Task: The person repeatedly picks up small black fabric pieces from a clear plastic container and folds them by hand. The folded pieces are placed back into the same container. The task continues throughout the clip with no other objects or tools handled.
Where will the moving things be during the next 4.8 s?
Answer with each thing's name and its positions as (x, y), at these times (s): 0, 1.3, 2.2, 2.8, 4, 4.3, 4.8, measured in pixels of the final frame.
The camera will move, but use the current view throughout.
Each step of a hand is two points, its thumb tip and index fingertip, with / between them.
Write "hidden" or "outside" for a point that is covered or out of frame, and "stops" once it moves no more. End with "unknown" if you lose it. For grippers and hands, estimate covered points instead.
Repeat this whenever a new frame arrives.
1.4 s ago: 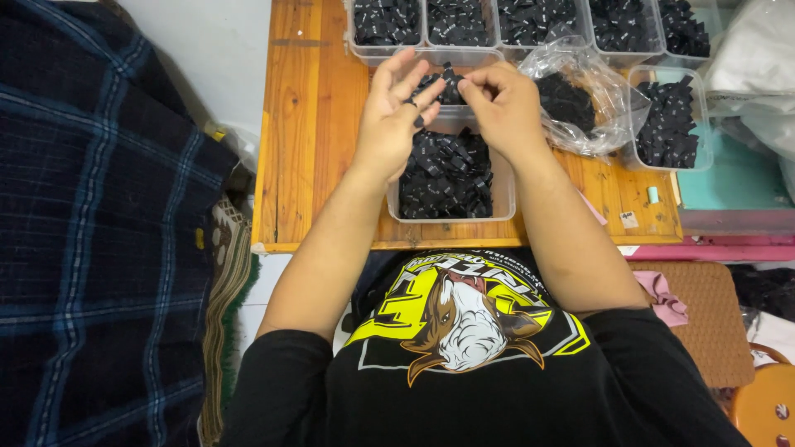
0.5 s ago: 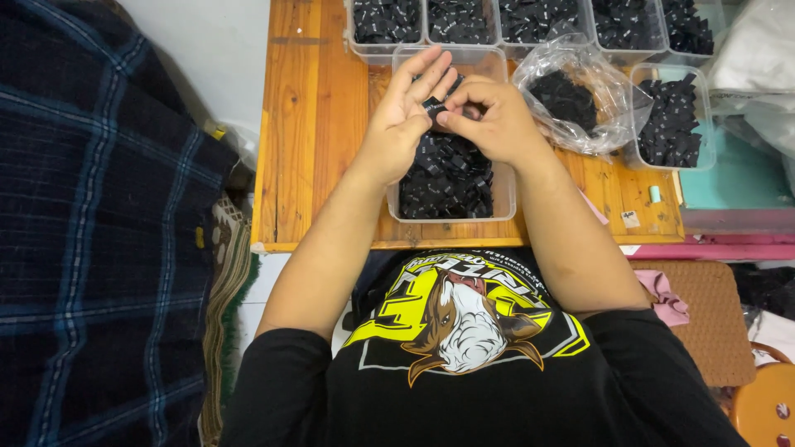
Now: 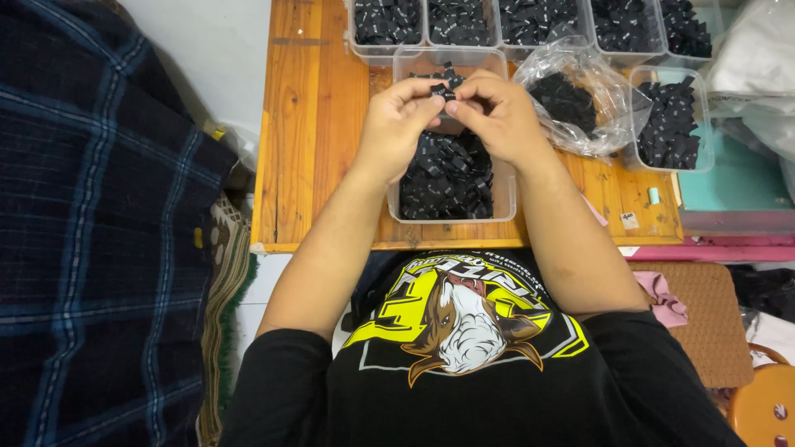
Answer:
small black fabric label: (442, 92) (428, 92) (421, 86) (449, 100) hidden hidden hidden
left hand: (443, 101)/(447, 86) (427, 90)/(429, 76) (424, 91)/(421, 83) (446, 107)/(446, 96) (437, 109)/(443, 73) (453, 142)/(463, 137) (442, 135)/(460, 134)
right hand: (449, 105)/(453, 106) (434, 111)/(443, 111) (433, 139)/(430, 129) (458, 100)/(465, 94) (460, 91)/(467, 86) stops

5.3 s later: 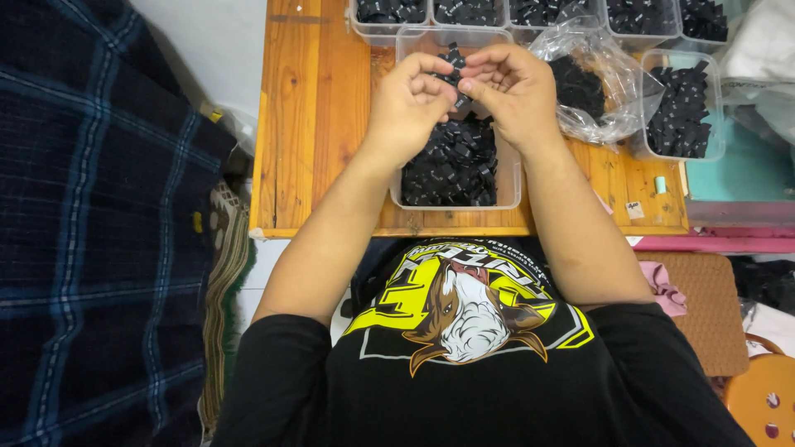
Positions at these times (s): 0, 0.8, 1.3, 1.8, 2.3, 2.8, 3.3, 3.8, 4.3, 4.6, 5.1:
left hand: (456, 92)/(453, 72) (448, 82)/(440, 59) (468, 143)/(478, 128) (468, 126)/(471, 131) (444, 125)/(467, 127) (449, 127)/(456, 136) (453, 87)/(458, 83) (446, 83)/(453, 66) (445, 81)/(447, 64) (440, 79)/(446, 72) (435, 86)/(448, 59)
right hand: (458, 85)/(469, 62) (456, 90)/(457, 86) (470, 65)/(468, 61) (477, 59)/(466, 53) (482, 60)/(469, 53) (483, 62)/(468, 53) (466, 76)/(456, 74) (456, 86)/(458, 64) (456, 88)/(459, 57) (475, 69)/(483, 64) (472, 70)/(473, 63)

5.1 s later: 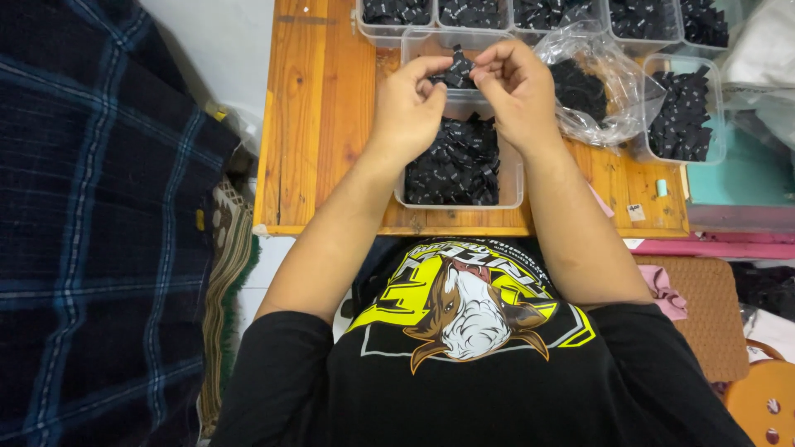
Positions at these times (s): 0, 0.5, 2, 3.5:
left hand: (441, 88)/(453, 61) (419, 81)/(433, 59) (447, 77)/(451, 77) (447, 82)/(459, 79)
right hand: (477, 72)/(479, 66) (441, 149)/(431, 121) (451, 99)/(469, 106) (459, 90)/(463, 95)

